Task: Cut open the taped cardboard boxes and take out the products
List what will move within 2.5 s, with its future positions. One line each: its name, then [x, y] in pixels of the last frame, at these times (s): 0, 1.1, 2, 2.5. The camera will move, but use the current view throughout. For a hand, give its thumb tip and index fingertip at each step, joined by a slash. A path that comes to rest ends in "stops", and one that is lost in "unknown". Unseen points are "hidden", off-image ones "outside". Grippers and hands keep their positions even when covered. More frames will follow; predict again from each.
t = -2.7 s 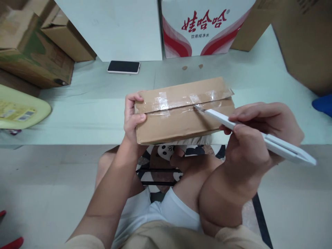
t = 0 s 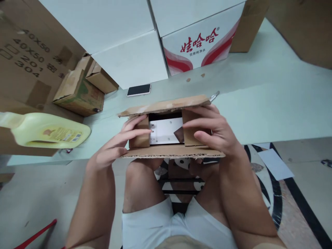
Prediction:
printed brown cardboard box: [169, 130] [159, 124] [135, 123] [130, 140]
white product box with brown patches: [166, 131] [157, 133] [127, 88] [91, 100]
left hand: [131, 148]/[149, 134] [158, 147]/[166, 130] [113, 112]/[105, 72] [93, 130]/[84, 103]
right hand: [194, 129]/[185, 130] [169, 142]/[163, 139] [181, 123]/[179, 112] [180, 115]/[165, 116]

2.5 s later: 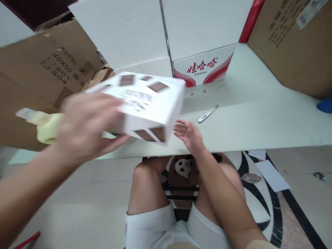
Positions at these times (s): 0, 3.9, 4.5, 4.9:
printed brown cardboard box: [156, 135] [118, 115] [192, 70] [253, 85]
left hand: [133, 125]/[129, 107] [168, 133]/[173, 136] [173, 133]/[180, 132] [179, 130]/[185, 129]
right hand: [189, 120]/[175, 122] [147, 110]/[147, 111] [229, 102]/[222, 96] [305, 103]/[294, 96]

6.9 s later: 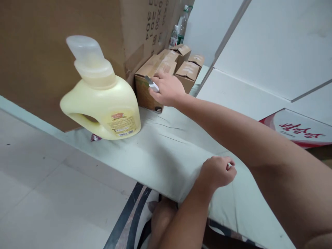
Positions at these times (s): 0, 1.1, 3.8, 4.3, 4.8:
white utility knife: [153, 84] [320, 206] outside outside [330, 203]
cardboard box with green print: [151, 83] [221, 151] hidden [239, 174] [221, 164]
left hand: [231, 169]/[235, 168] [218, 145]/[210, 136] unknown
right hand: [148, 90]/[151, 84] [285, 184]/[281, 185] outside outside [302, 196]/[295, 187]

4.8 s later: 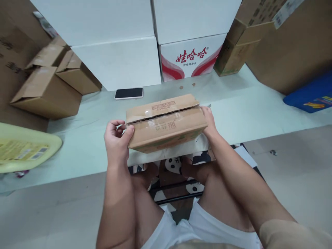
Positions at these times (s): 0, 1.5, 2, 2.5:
white utility knife: [209, 107] [201, 112] stops
cardboard box with green print: [166, 124] [154, 141] [150, 127] [164, 134]
pale blue and white product box: hidden hidden [161, 130] [167, 120]
right hand: [194, 113]/[193, 110] [184, 158]/[174, 142] [197, 141]/[187, 129] [213, 138]/[204, 121]

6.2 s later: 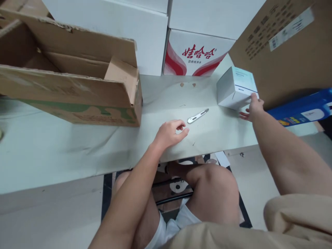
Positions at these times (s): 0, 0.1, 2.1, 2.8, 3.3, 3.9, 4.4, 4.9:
white utility knife: [198, 116] [198, 116] [198, 116] [198, 116] [198, 116] [191, 121] [18, 81] [47, 72]
cardboard box with green print: [78, 83] [78, 83] [139, 65] [212, 63] [245, 63] [240, 60] stops
pale blue and white product box: [237, 89] [236, 86] [223, 63] [223, 63] hidden hidden hidden hidden
plain taped cardboard box: [23, 8] [23, 8] [23, 8] [23, 8] [23, 8] [23, 8] [23, 8] outside
left hand: [187, 129]/[186, 130] [187, 128]/[186, 129] [176, 140]/[175, 145] [180, 133]/[169, 140] [180, 131]/[169, 136] [171, 136]/[160, 146] [143, 132]/[137, 145] [134, 134]/[136, 135]
right hand: [251, 93]/[249, 94] [250, 92]/[247, 93] [195, 98]/[189, 92] unknown

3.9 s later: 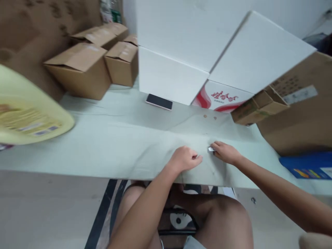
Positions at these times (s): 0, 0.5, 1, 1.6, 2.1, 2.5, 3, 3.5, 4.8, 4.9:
white utility knife: [212, 149] [108, 96] [119, 91] [231, 161] [241, 168] [264, 167] [268, 167] [234, 185] [241, 145] [241, 145]
plain taped cardboard box: [80, 70] [80, 70] [93, 78] [196, 141] [203, 143] [211, 155] [212, 156] [219, 160] [213, 157] [209, 156]
left hand: [201, 159]/[191, 166] [183, 150]/[175, 160] [175, 150]/[174, 151] [165, 127]/[165, 118] [186, 135]/[178, 126] [192, 156]/[184, 140] [193, 155]/[186, 142] [200, 166]/[194, 147] [192, 156]/[183, 150] [191, 154]/[184, 150]
right hand: [216, 153]/[213, 153] [100, 93]/[87, 83] [96, 90]/[93, 82] [218, 151]/[218, 148] [236, 159]/[235, 156] [303, 178]/[271, 166] [260, 172]/[272, 169] [227, 183]/[225, 180] unknown

